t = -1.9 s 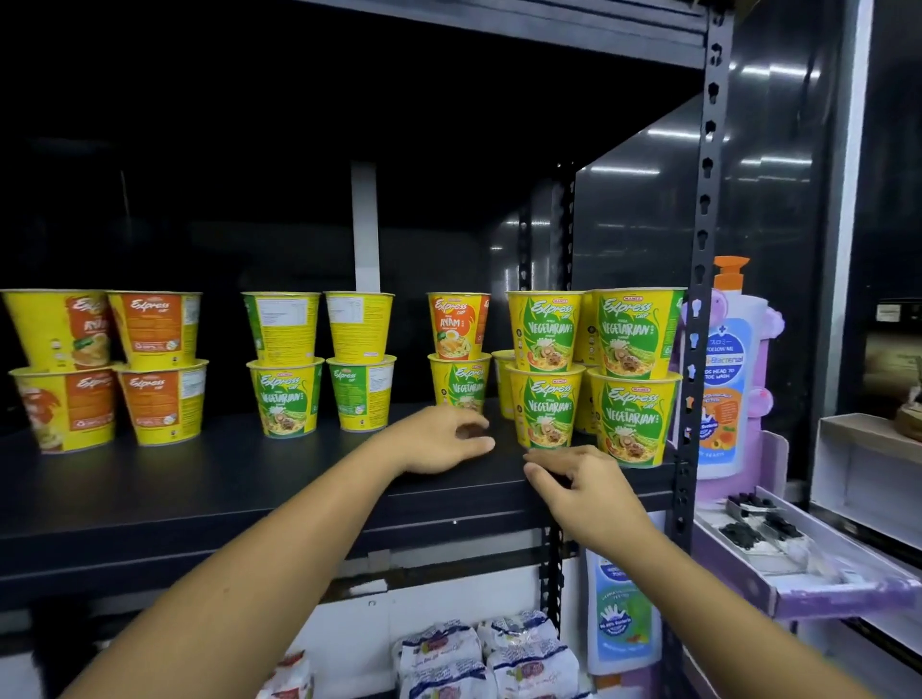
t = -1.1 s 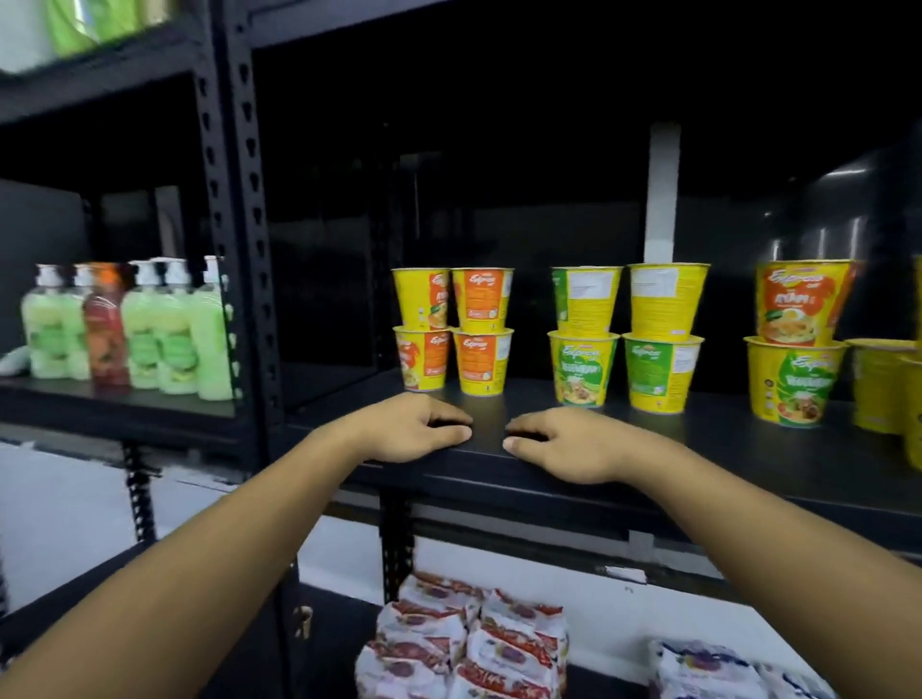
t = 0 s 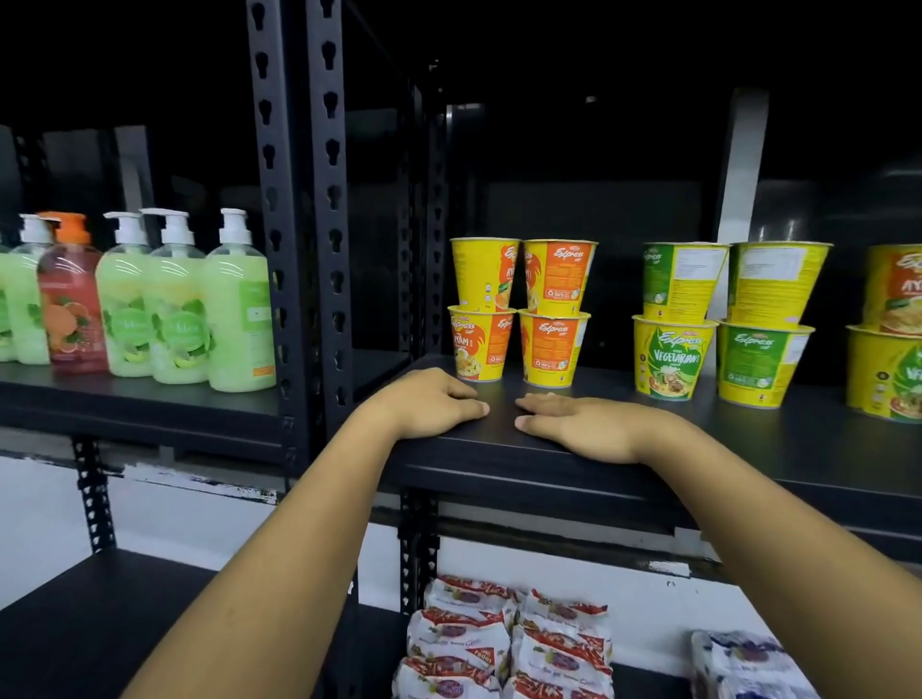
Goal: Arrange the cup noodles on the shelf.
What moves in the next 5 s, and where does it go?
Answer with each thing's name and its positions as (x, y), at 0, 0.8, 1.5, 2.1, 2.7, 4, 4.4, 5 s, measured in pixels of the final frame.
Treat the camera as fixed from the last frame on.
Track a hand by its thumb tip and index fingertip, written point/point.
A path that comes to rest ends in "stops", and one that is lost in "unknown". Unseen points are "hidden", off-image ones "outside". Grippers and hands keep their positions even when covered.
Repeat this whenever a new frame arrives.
yellow and orange Ayam noodle cup: (486, 272) (486, 272) (484, 274) (503, 275) (521, 275) stops
yellow and orange Ayam noodle cup: (481, 344) (483, 345) (483, 348) (500, 367) (514, 375) stops
left hand: (488, 403)/(482, 395) (505, 341)/(456, 303) (502, 348)/(461, 306) (525, 368)/(475, 311) (510, 407)/(501, 347) (526, 411)/(507, 348) stops
right hand: (517, 416)/(513, 395) (518, 414)/(512, 393) (515, 415)/(509, 395) (518, 409)/(535, 417) (524, 418)/(519, 376) (562, 403)/(545, 368) (541, 312)/(557, 291) (507, 303)/(526, 285)

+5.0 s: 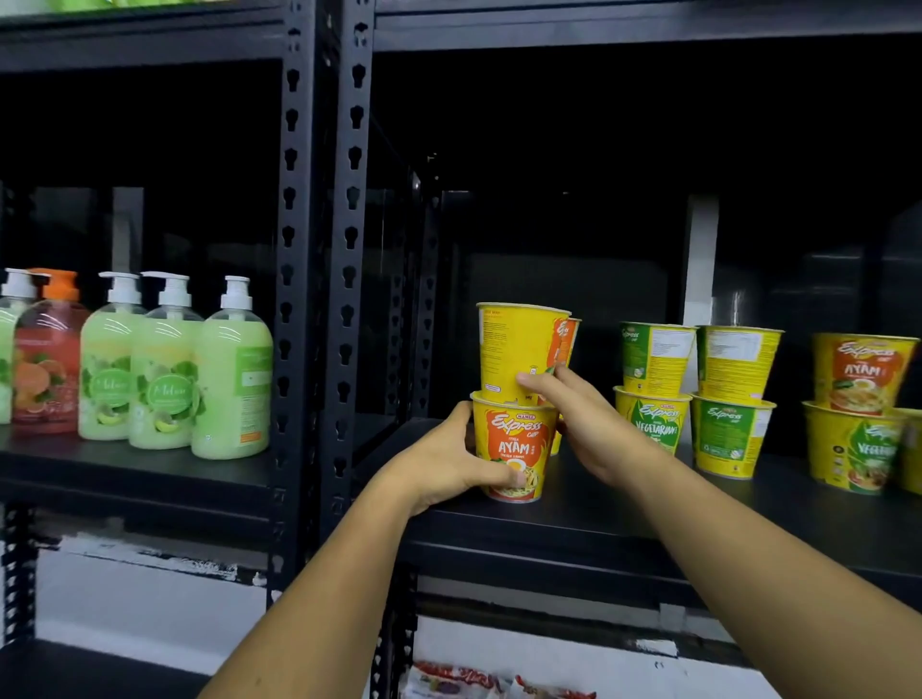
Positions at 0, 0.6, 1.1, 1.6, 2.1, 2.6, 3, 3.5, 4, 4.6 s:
left hand: (526, 483)/(501, 413) (528, 481)/(502, 413) (527, 479)/(500, 413) (529, 480)/(501, 413) (522, 467)/(500, 407) (522, 355)/(485, 332) (547, 381)/(503, 332) stops
right hand: (507, 379)/(520, 360) (505, 380)/(527, 351) (503, 383)/(531, 352) (498, 386)/(533, 355) (528, 462)/(532, 412) (525, 467)/(529, 418) (529, 468)/(530, 425) stops

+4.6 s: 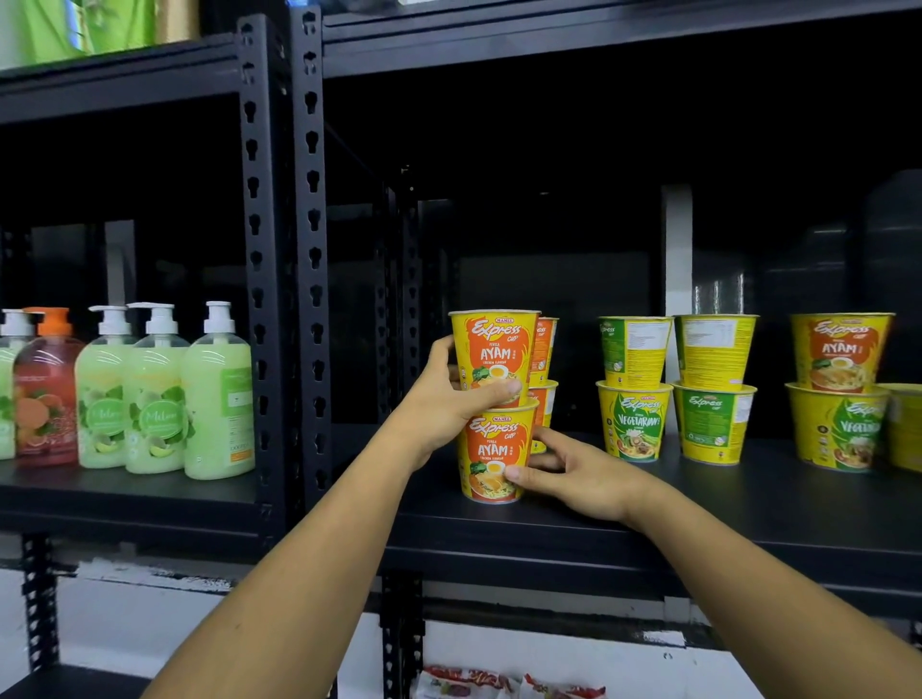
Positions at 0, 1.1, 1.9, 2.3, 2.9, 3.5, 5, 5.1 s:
yellow and orange Ayam noodle cup: (494, 356) (495, 355) (494, 356) (489, 354) (462, 351) stops
yellow and orange Ayam noodle cup: (494, 453) (494, 452) (493, 453) (486, 449) (461, 424) (452, 420) stops
left hand: (520, 386)/(471, 336) (502, 375)/(480, 344) (483, 492)/(450, 464) (482, 497)/(447, 472) (481, 493)/(443, 482) (480, 492)/(441, 470) stops
right hand: (505, 471)/(504, 428) (504, 469)/(506, 427) (498, 484)/(503, 438) (480, 478)/(516, 422) (446, 445)/(476, 412) (440, 435)/(473, 422) (445, 432)/(478, 428) (445, 432)/(478, 430)

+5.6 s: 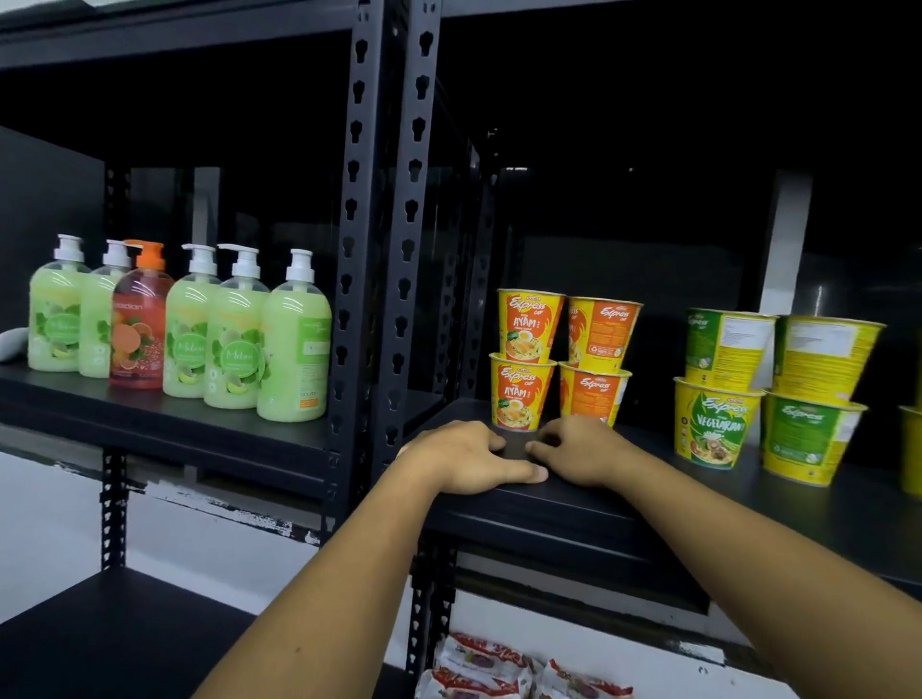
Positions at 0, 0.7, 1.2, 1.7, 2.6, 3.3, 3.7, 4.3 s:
yellow and orange Ayam noodle cup: (602, 333) (602, 333) (602, 333) (604, 334) (620, 339) stops
yellow and orange Ayam noodle cup: (592, 395) (592, 395) (602, 405) (598, 405) (612, 436) (611, 442) stops
left hand: (553, 470)/(504, 446) (564, 459)/(535, 435) (625, 408)/(594, 388) (624, 408)/(575, 378) (633, 438)/(586, 388) (599, 468)/(606, 407) (618, 458)/(598, 390) (606, 471)/(589, 396)
right hand: (525, 445)/(538, 452) (624, 477)/(618, 460) (625, 478)/(623, 462) (623, 476)/(621, 460) (625, 480)/(634, 466) (622, 489)/(620, 462) (619, 491)/(615, 460) (617, 490)/(611, 461)

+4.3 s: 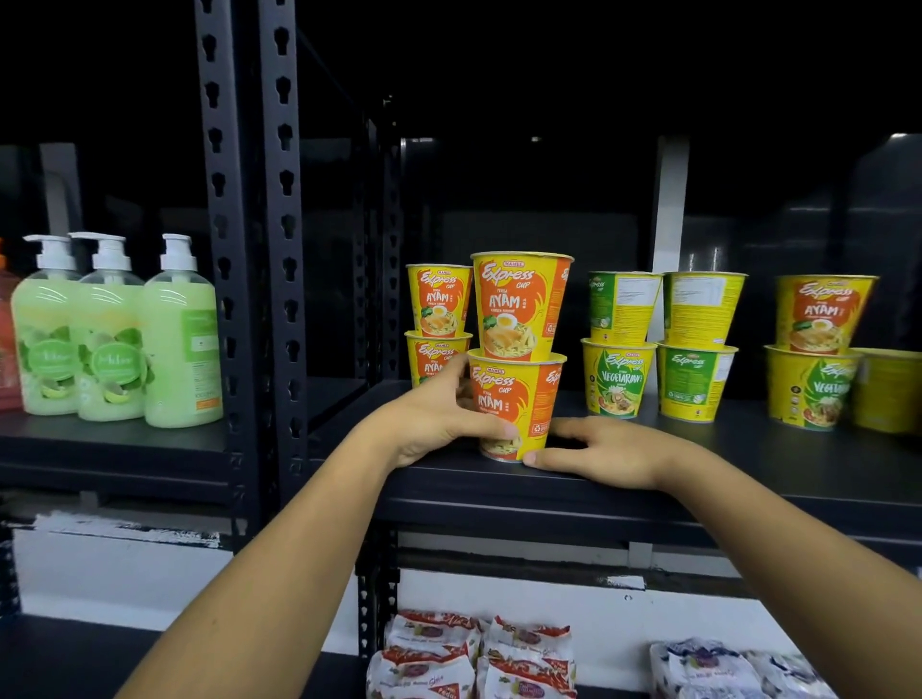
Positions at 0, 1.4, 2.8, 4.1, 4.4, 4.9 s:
left hand: (513, 434)/(498, 364) (512, 434)/(495, 358) (514, 433)/(495, 359) (513, 431)/(497, 357) (515, 425)/(501, 358) (498, 356)/(483, 324)
right hand: (524, 450)/(523, 424) (570, 374)/(569, 358) (488, 308)/(529, 288) (499, 325)/(525, 307) (531, 378)/(531, 360) (499, 437)/(507, 379)

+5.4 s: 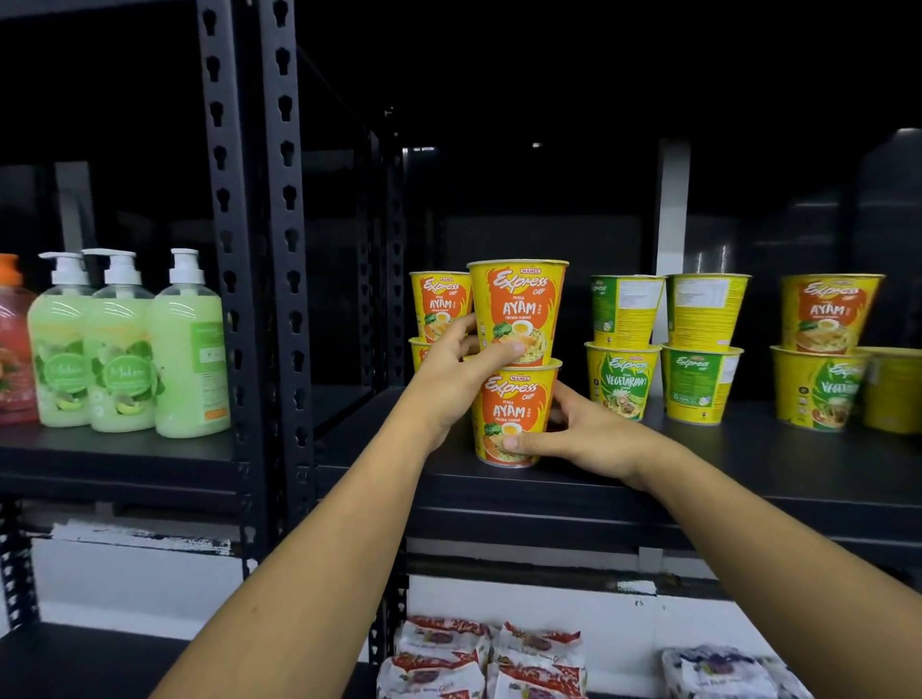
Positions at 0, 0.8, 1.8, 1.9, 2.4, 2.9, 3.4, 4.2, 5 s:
yellow and orange Ayam noodle cup: (514, 415) (512, 415) (523, 390) (521, 387) (514, 381) stops
left hand: (521, 345)/(497, 316) (494, 400)/(479, 356) (494, 446)/(468, 424) (493, 445)/(468, 424) (490, 445)/(467, 424) (490, 444)/(470, 423) (490, 443)/(471, 423) (482, 444)/(474, 428) (651, 424)/(632, 406)
right hand: (503, 439)/(512, 384) (509, 438)/(525, 376) (509, 402)/(532, 370) (505, 399)/(527, 370) (505, 391)/(530, 369) (504, 387)/(529, 368) (504, 388)/(528, 375) (564, 448)/(564, 432) (715, 448)/(699, 432)

